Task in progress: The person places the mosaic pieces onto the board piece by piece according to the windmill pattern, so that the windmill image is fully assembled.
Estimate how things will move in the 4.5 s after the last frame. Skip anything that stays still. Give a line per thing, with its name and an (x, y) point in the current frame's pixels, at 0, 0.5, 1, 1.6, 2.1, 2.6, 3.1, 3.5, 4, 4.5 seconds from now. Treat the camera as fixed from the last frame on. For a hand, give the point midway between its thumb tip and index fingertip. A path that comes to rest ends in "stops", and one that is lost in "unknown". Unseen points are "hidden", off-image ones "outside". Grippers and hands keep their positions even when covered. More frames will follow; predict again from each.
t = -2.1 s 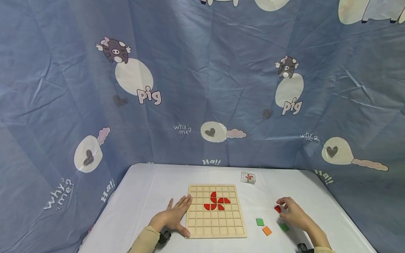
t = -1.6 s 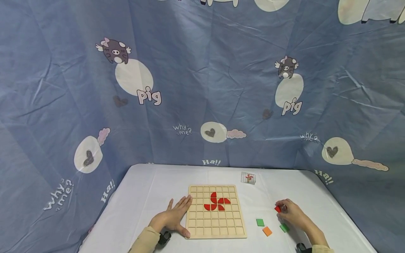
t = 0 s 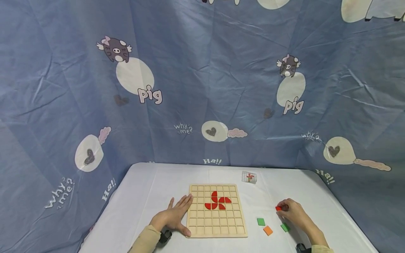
red quarter-circle mosaic piece: (278, 208) (270, 205) (256, 205) (235, 207) (224, 210) (222, 213) stops
right hand: (274, 210) (264, 207) (250, 206) (229, 208) (219, 211) stops

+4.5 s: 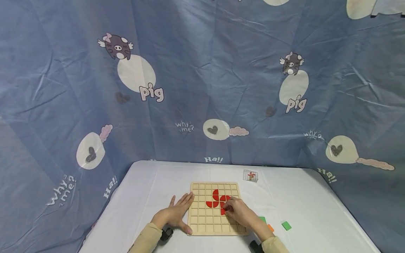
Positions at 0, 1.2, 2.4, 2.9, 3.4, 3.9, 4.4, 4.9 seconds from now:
green square mosaic piece: (286, 226) (286, 226) (286, 226) (286, 225) (286, 225) (286, 225) (286, 225) (279, 216)
right hand: (220, 211) (219, 211) (234, 209) (260, 212) (277, 218) (281, 226) (282, 227) (274, 217)

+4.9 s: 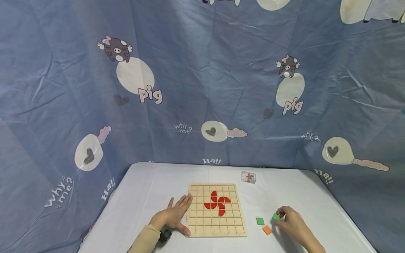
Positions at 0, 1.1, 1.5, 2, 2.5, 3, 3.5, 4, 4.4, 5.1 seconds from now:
green square mosaic piece: (277, 216) (222, 205) (216, 207) (215, 211) stops
right hand: (271, 218) (218, 206) (211, 209) (211, 212) (211, 212) (211, 212) (210, 214) (210, 213) (215, 211) (254, 214)

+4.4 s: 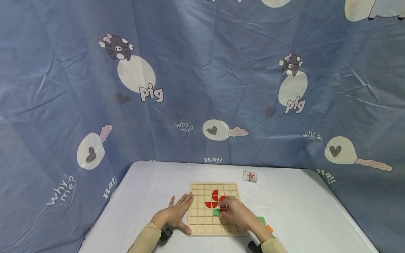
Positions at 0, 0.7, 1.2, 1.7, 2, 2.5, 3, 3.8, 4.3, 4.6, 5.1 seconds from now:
orange square mosaic piece: (270, 228) (270, 228) (270, 228) (268, 228) (268, 228) (266, 219) (243, 213) (218, 217) stops
right hand: (216, 210) (256, 213) (263, 223) (265, 230) (264, 230) (261, 220) (239, 213) (214, 217) (212, 220) stops

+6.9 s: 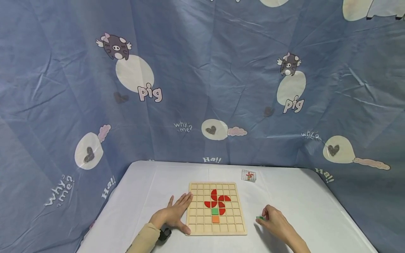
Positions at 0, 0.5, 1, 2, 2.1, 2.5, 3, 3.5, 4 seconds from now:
green square mosaic piece: (261, 218) (260, 219) (260, 218) (248, 212) (243, 212) (224, 218) (216, 225) (216, 228) hidden
right hand: (256, 219) (256, 223) (257, 221) (244, 214) (239, 214) (222, 218) (213, 227) (212, 230) unknown

